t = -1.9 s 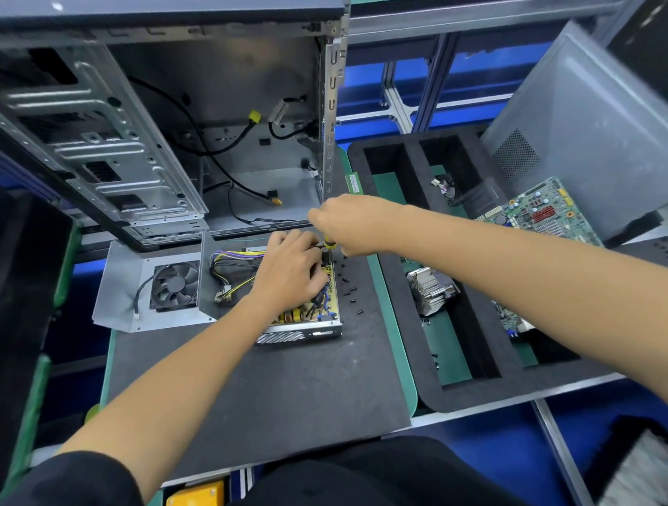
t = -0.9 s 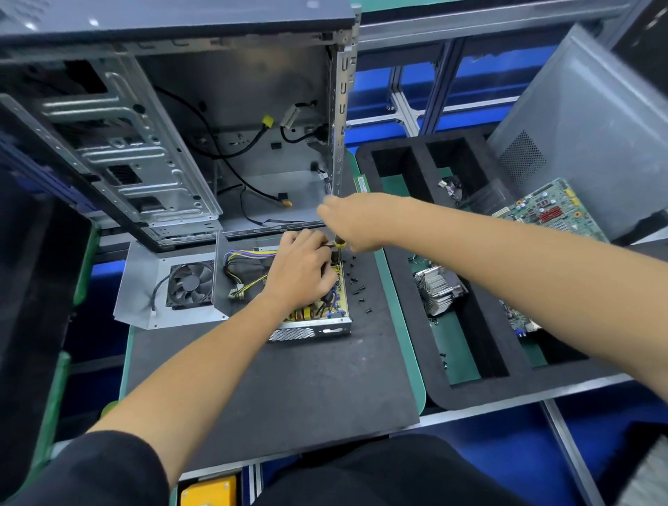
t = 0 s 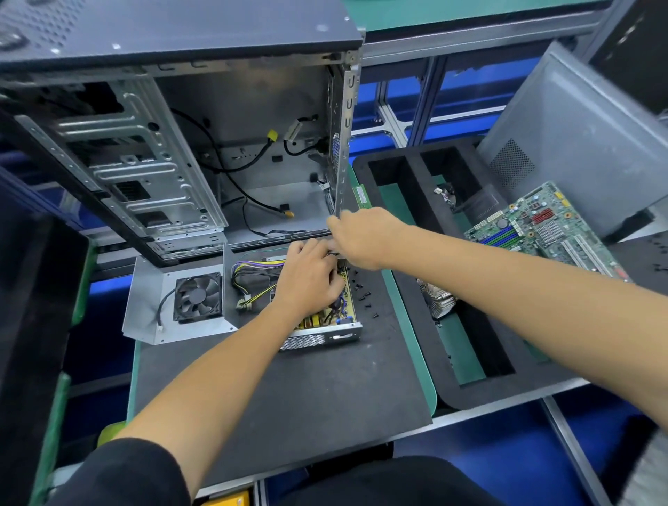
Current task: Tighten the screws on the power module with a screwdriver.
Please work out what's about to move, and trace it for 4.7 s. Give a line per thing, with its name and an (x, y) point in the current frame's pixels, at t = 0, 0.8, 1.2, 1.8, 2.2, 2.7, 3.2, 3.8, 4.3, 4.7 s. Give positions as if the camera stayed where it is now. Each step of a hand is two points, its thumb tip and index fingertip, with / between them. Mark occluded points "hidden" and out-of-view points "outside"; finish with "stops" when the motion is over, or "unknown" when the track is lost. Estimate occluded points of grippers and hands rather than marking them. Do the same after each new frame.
yellow and black screwdriver: hidden (345, 253) (347, 253) (350, 253) (352, 253) (390, 218) (413, 228) (379, 196) (272, 199) (248, 206)
left hand: (333, 271)/(325, 276) (332, 271)/(326, 274) (332, 271)/(326, 273) (333, 268)/(325, 272) (333, 267)/(326, 269) (358, 260)/(359, 261) (361, 261)/(364, 262) (358, 225)/(364, 231) (269, 241)/(276, 236) (257, 248)/(262, 249)
right hand: (344, 236)/(345, 229) (355, 241)/(345, 245) (351, 235)/(347, 237) (332, 244)/(346, 238) (339, 237)/(371, 234) (390, 208)/(404, 214) (400, 211)/(415, 222) (359, 160)/(393, 173) (247, 153)/(283, 171) (227, 154)/(259, 173)

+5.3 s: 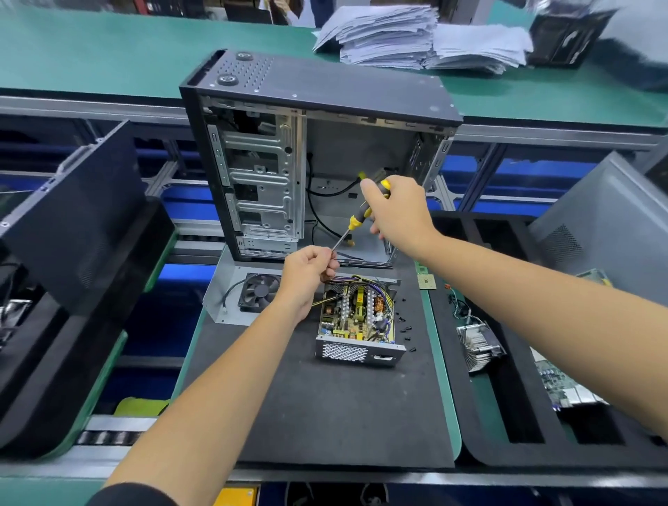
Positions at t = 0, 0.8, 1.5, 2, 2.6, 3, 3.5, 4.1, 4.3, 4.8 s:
yellow and black screwdriver: (357, 219) (387, 233) (415, 255) (388, 252) (397, 253) (398, 253) (374, 253) (415, 273) (378, 256) (368, 232)
left hand: (328, 252)/(336, 257) (335, 291)/(338, 257) (351, 263)/(339, 262) (376, 238)/(376, 238) (375, 277)/(363, 276) (363, 279)/(361, 280) (364, 286)/(363, 286) (366, 287)/(364, 287) (367, 286)/(364, 288) (359, 249)/(363, 242)
right hand: (368, 181)/(377, 204) (386, 190)/(409, 209) (372, 242)/(384, 244) (375, 274)/(389, 257) (410, 268)/(408, 267) (410, 269)/(409, 264) (382, 266)/(386, 261) (401, 268)/(397, 269) (393, 260)/(391, 263) (342, 206)/(341, 212)

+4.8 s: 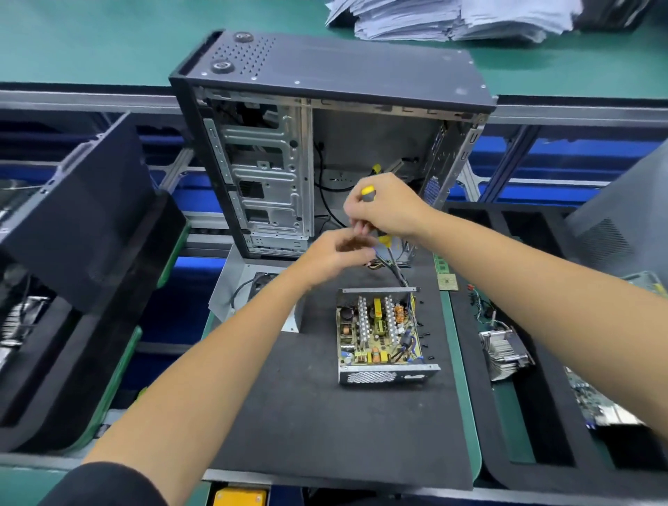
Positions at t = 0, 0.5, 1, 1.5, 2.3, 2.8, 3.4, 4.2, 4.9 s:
yellow and black screwdriver: (382, 236) (328, 257) (338, 281) (340, 289) (336, 293) (333, 291) (334, 296) (333, 295) (335, 300)
left hand: (373, 254)/(376, 245) (328, 270)/(328, 275) (327, 308)/(327, 313) (333, 316)/(333, 316) (333, 315)/(331, 313) (332, 316)/(333, 311) (332, 316)/(336, 316) (333, 316)/(334, 317) (333, 316)/(332, 321)
right hand: (353, 206)/(352, 214) (308, 238)/(329, 243) (337, 275)/(335, 273) (340, 281)/(336, 280) (333, 283)/(347, 282) (344, 279)/(339, 278) (326, 273)/(339, 276) (332, 277)/(338, 280) (331, 283)/(333, 270)

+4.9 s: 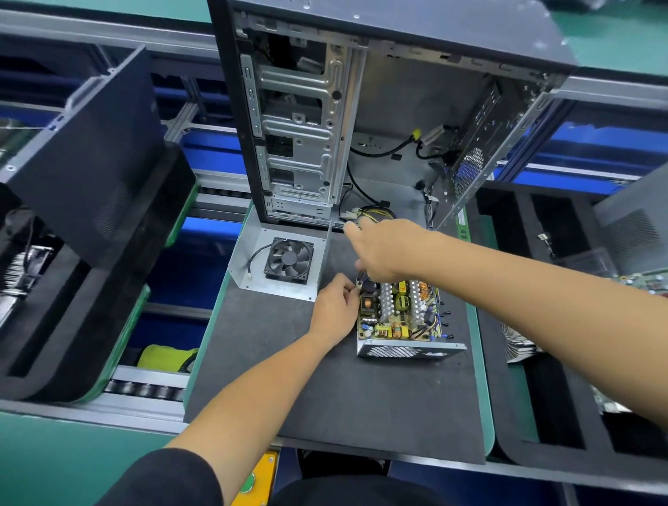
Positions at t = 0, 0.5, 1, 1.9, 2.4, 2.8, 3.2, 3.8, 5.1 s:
yellow and black screwdriver: (363, 271) (363, 272) (360, 273) (499, 244) (466, 272) (440, 274) (432, 274) (443, 254) (452, 210)
open power supply module with wires: (403, 311) (403, 311) (403, 312) (404, 310) (395, 311) (375, 298) (376, 299) (382, 296) (384, 298)
left hand: (354, 289)/(353, 293) (353, 289)/(352, 293) (354, 289)/(355, 286) (438, 261)/(432, 250) (411, 264)/(420, 272) (400, 254)/(401, 261) (413, 255)/(410, 260) (420, 251)/(426, 252) (406, 258)/(417, 251)
right hand: (361, 254)/(362, 240) (359, 245)/(366, 244) (356, 257)/(360, 252) (470, 217)/(464, 219) (471, 281)/(481, 285) (430, 298)/(450, 289) (439, 289)/(444, 281) (443, 269)/(447, 273) (456, 156)/(453, 199)

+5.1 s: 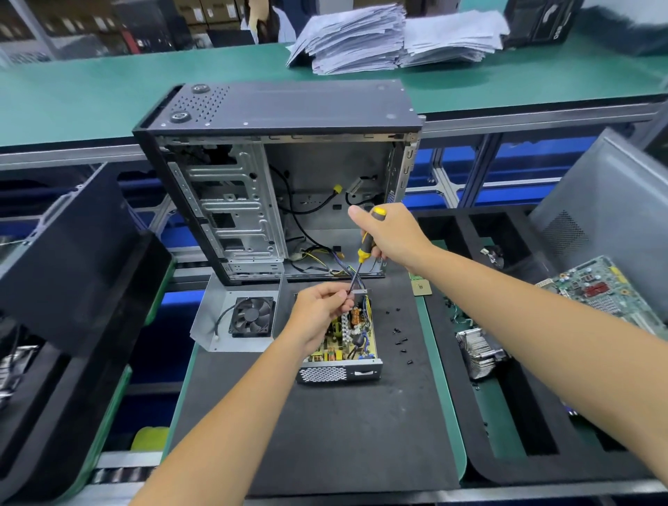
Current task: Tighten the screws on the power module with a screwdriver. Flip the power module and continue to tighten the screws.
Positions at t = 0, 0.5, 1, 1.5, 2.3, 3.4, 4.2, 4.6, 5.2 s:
yellow and black screwdriver: (365, 248) (363, 253) (372, 284) (390, 307) (419, 315) (399, 314) (399, 317) (402, 318) (399, 274)
open power supply module with wires: (339, 336) (339, 336) (339, 336) (339, 336) (338, 335) (336, 336) (335, 338) (332, 337) (326, 324)
left hand: (345, 295)/(353, 288) (338, 297)/(346, 288) (327, 286)/(337, 280) (336, 299)/(343, 288) (350, 347)/(379, 359) (353, 371)/(363, 368) (356, 376)/(352, 369) (341, 367)/(350, 372) (347, 315)/(364, 321)
right hand: (353, 205)/(367, 238) (352, 220)/(369, 240) (374, 281)/(379, 288) (381, 309)/(395, 316) (408, 317)/(419, 326) (390, 316)/(401, 323) (390, 321)/(402, 328) (395, 321)/(406, 328) (399, 272)/(402, 271)

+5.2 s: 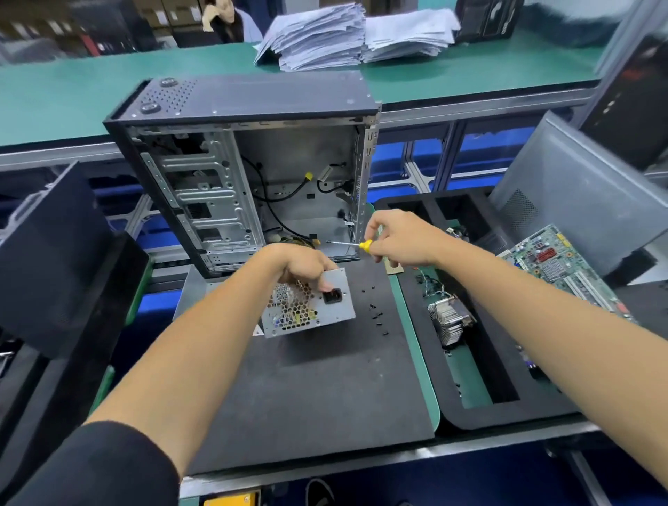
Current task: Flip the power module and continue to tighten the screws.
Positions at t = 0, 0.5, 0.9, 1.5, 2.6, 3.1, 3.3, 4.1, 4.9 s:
yellow and black screwdriver: (366, 245) (367, 232) (355, 251) (351, 258) (342, 265) (343, 262) (342, 266) (341, 254) (337, 240)
open power supply module with wires: (305, 302) (307, 291) (307, 290) (308, 291) (309, 293) (309, 292) (309, 292) (308, 290) (307, 285)
left hand: (323, 290)/(338, 293) (323, 275)/(334, 281) (324, 276)/(333, 281) (324, 277)/(334, 281) (324, 277)/(335, 277) (325, 276)/(334, 276) (326, 276)/(333, 276) (325, 270)/(334, 270) (322, 268)/(335, 271)
right hand: (366, 243)/(369, 242) (366, 228)/(364, 228) (358, 240)/(356, 244) (359, 242)/(359, 246) (348, 240)/(344, 235) (366, 254)/(347, 247) (346, 241)/(352, 242) (344, 225)/(360, 234) (337, 224)/(338, 225)

